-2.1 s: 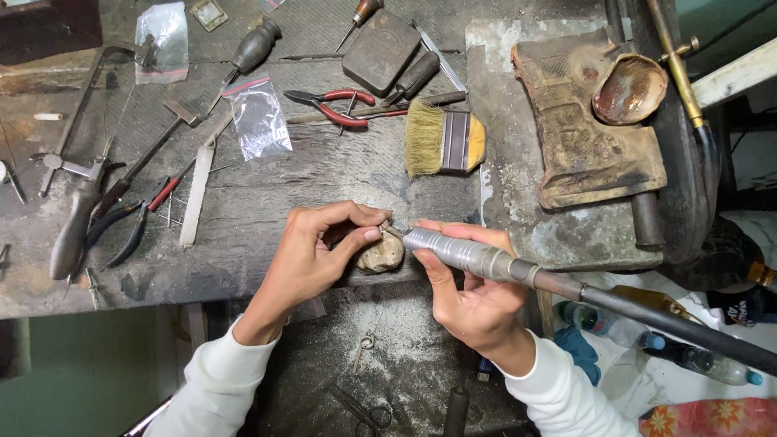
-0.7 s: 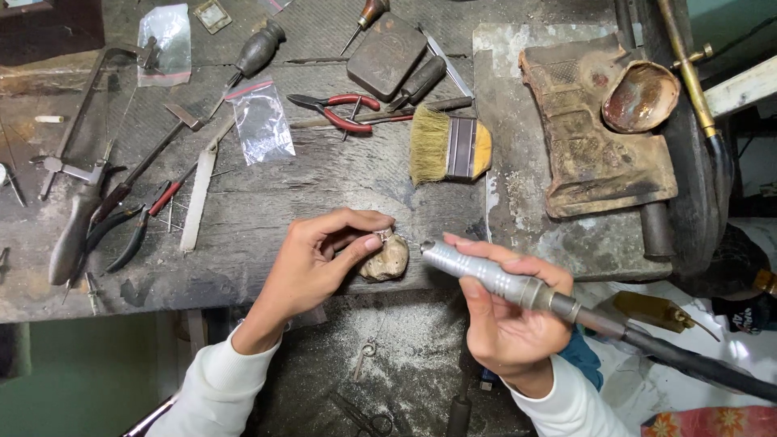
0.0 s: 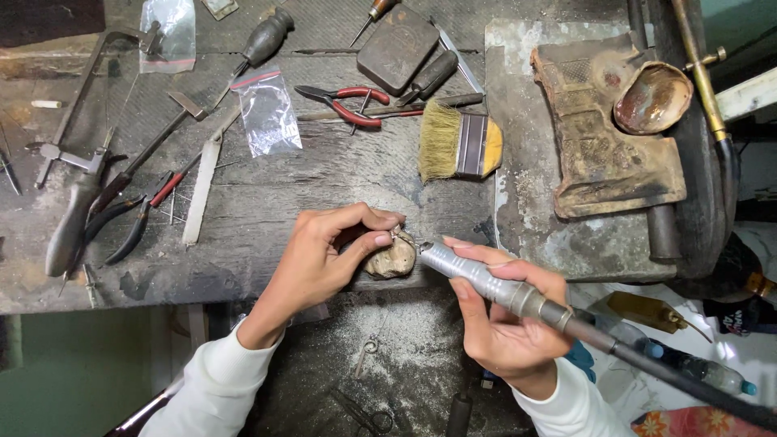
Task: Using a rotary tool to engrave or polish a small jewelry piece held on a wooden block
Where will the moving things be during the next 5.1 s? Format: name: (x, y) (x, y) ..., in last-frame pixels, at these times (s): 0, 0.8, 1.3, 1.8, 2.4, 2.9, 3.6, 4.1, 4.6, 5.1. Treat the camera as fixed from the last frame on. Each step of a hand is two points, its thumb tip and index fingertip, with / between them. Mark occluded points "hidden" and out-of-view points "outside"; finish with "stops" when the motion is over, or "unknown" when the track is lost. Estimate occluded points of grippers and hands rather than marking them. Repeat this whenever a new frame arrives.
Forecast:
silver rotary tool handpiece: (483, 280) (473, 270) (476, 270) (478, 271) (491, 274) (486, 274) (469, 272) (474, 267) (505, 266) (520, 262)
left hand: (390, 238)/(389, 236) (387, 234)/(383, 240) (389, 235)/(383, 241) (390, 236)/(384, 243) (386, 234)/(383, 237) (388, 236)/(386, 235) (387, 234)/(383, 240) (388, 234)/(382, 242) (385, 232)/(384, 230) (383, 230)/(394, 214)
right hand: (457, 280)/(496, 272) (432, 268)/(461, 252) (433, 267)/(460, 249) (433, 267)/(459, 249) (450, 268)/(485, 255) (447, 270)/(479, 258) (422, 265)/(454, 249) (425, 264)/(457, 247) (467, 256)/(504, 250) (492, 260)/(536, 252)

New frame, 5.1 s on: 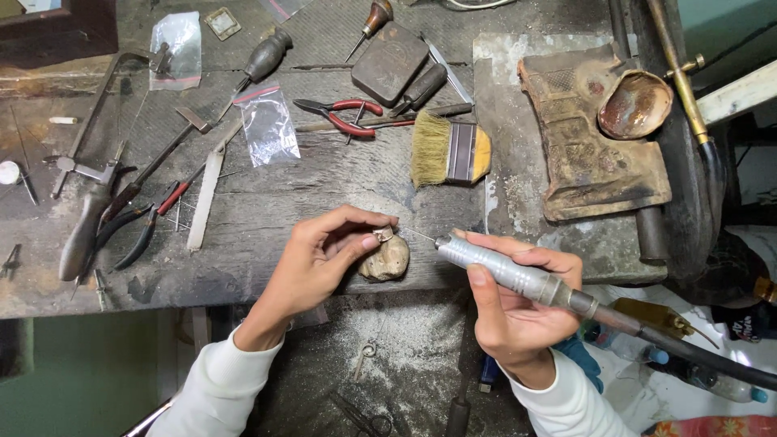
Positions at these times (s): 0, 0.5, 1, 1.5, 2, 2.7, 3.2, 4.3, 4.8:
silver rotary tool handpiece: (505, 269) (502, 269) (505, 273) (504, 279) (501, 290) (467, 297) (468, 295) (501, 270) (485, 271)
small silver ring: (382, 233) (365, 220) (363, 223) (322, 251) (315, 255) (315, 255) (315, 255) (384, 238) (390, 235)
flat whitish abrasive stick: (205, 202) (205, 202) (205, 202) (205, 202) (205, 202) (320, 242) (357, 269) (204, 207) (204, 207)
left hand: (377, 241)/(387, 226) (350, 214)/(361, 216) (347, 221)/(356, 215) (327, 268)/(328, 244) (319, 303)/(315, 285) (311, 271)/(317, 248) (349, 290)/(360, 275) (380, 248)/(387, 234) (385, 245)/(391, 235)
right hand: (478, 268)/(520, 260) (479, 270)/(520, 261) (480, 273)/(520, 262) (480, 277)/(520, 266) (478, 289)/(517, 279) (445, 304)/(480, 287) (449, 300)/(481, 283) (482, 273)/(518, 261) (463, 273)/(505, 266)

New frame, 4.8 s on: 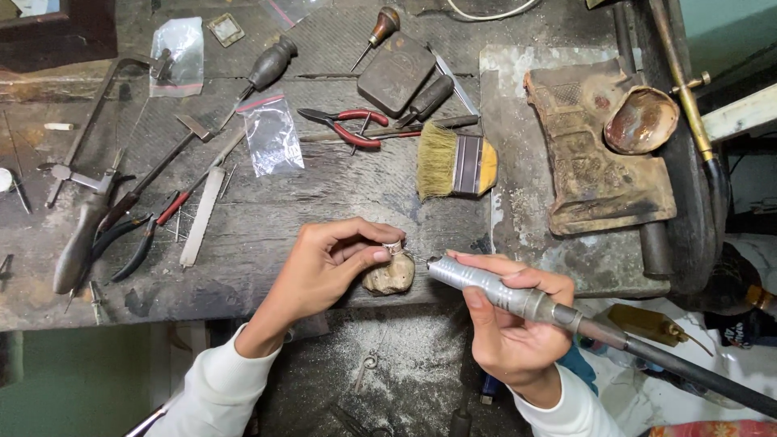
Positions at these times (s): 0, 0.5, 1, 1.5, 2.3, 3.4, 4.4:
silver rotary tool handpiece: (492, 288) (486, 289) (486, 289) (479, 288) (481, 285) (470, 287) (527, 288)
left hand: (388, 256)/(394, 246) (387, 256)/(389, 251) (386, 255)/(387, 253) (389, 253)/(386, 258) (388, 255)/(383, 260) (388, 254)/(384, 257) (380, 250)/(388, 245)
right hand: (469, 289)/(512, 284) (464, 290)/(504, 286) (462, 288)/(503, 284) (445, 290)/(487, 280) (445, 287)/(487, 273) (428, 284)/(466, 270) (511, 292)/(569, 291)

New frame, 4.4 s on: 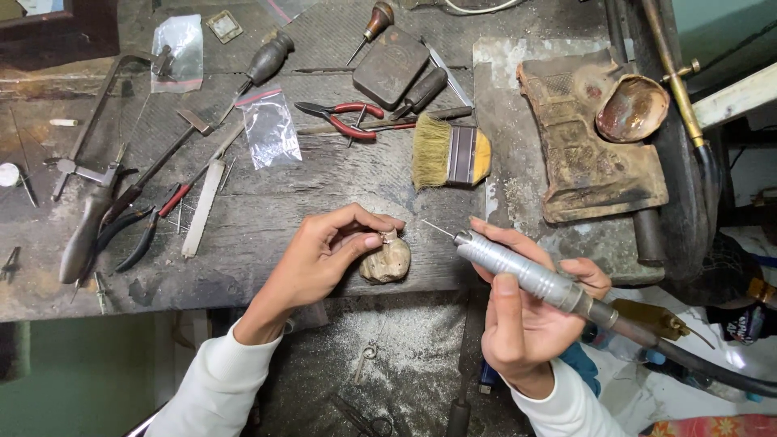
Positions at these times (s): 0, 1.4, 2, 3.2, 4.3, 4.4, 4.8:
silver rotary tool handpiece: (520, 271) (465, 257) (463, 263) (471, 260) (465, 267) (477, 271) (475, 270)
left hand: (378, 239)/(386, 234) (382, 244)/(373, 251) (382, 243)/(368, 250) (380, 244)/(366, 249) (380, 242)/(371, 245) stops
right hand: (504, 275)/(560, 272) (433, 262)/(458, 238) (430, 263)/(455, 241) (438, 261)/(466, 241) (426, 266)/(447, 242) (439, 269)/(467, 252) (438, 263)/(468, 251)

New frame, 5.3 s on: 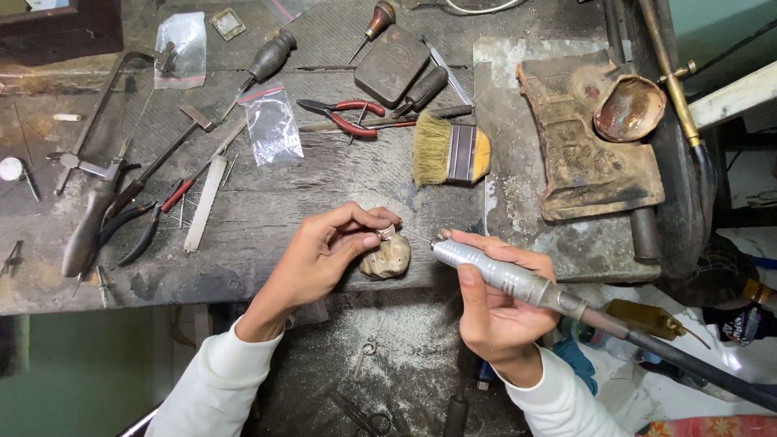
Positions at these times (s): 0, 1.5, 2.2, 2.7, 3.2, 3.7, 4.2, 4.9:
silver rotary tool handpiece: (495, 272) (497, 273) (496, 290) (494, 295) (485, 293) (465, 306) (468, 302) (503, 270)
small silver ring: (386, 232) (372, 222) (327, 261) (324, 260) (324, 260) (324, 260) (324, 260) (366, 250)
flat whitish abrasive stick: (205, 203) (205, 203) (205, 203) (205, 203) (205, 203) (347, 258) (353, 271) (225, 218)
left hand: (375, 240)/(383, 234) (359, 220)/(367, 215) (336, 278)/(333, 254) (377, 359)/(373, 342) (214, 233)/(174, 218) (338, 277)/(351, 264) (345, 283)/(357, 278) (358, 257)/(367, 235)
right hand: (465, 266)/(494, 254) (468, 270)/(496, 258) (463, 288)/(498, 279) (467, 294)/(502, 280) (458, 296)/(493, 281) (441, 313)/(473, 291) (451, 309)/(478, 287) (493, 277)/(530, 269)

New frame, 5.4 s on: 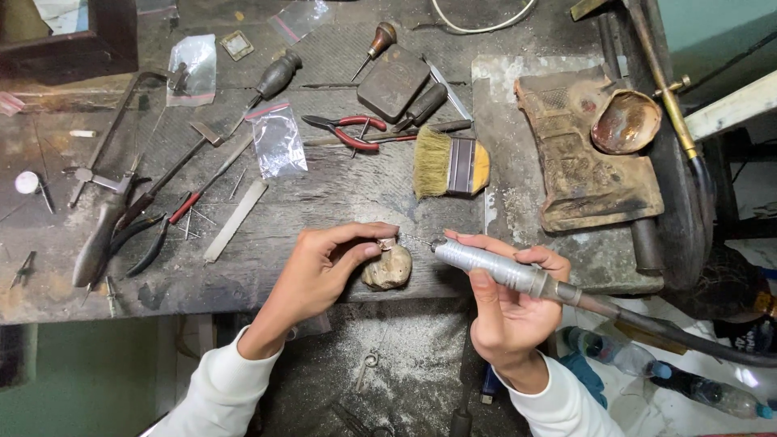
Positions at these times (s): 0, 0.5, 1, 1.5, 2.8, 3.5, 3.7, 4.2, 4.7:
silver rotary tool handpiece: (493, 267) (480, 274) (472, 277) (469, 274) (465, 269) stops
left hand: (377, 245)/(394, 234) (379, 251)/(385, 243) (375, 251)/(379, 247) (374, 250)/(375, 248) (373, 248)/(366, 252) (373, 250)/(367, 254) (374, 250)/(368, 254) (376, 249)/(377, 251) (377, 251)/(378, 253)
right hand: (479, 270)/(519, 262) (462, 274)/(502, 269) (452, 277)/(487, 266) (446, 275)/(483, 266) (434, 271)/(469, 256) (433, 268)/(464, 249) (433, 268)/(460, 250) (423, 266)/(449, 248) (420, 267)/(448, 251)

